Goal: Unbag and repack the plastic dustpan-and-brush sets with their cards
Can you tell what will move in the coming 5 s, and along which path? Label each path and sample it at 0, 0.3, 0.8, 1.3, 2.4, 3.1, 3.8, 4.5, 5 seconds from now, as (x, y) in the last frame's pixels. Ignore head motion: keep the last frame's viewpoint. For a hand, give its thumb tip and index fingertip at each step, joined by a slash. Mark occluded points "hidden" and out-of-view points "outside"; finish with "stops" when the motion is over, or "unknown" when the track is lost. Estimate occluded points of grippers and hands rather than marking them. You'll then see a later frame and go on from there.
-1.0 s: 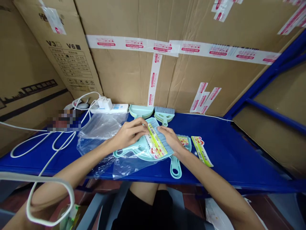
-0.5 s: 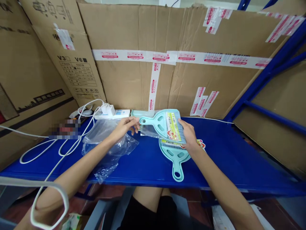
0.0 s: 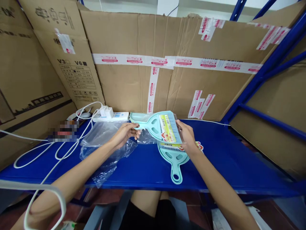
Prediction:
bagged mint dustpan-and-brush set with card: (160, 127) (157, 126) (156, 125) (157, 128) (185, 126) stops
mint dustpan-and-brush set with yellow card: (174, 156) (174, 156) (174, 156) (174, 156) (174, 156) (174, 156) (174, 156) (166, 153) (159, 154)
left hand: (140, 125)/(139, 128) (136, 121)/(135, 124) (135, 119)/(134, 121) (138, 121)/(136, 125) (139, 119)/(143, 128) (127, 112)/(131, 120) (117, 129)/(118, 129) (131, 123)/(128, 124) (155, 162)/(143, 166)

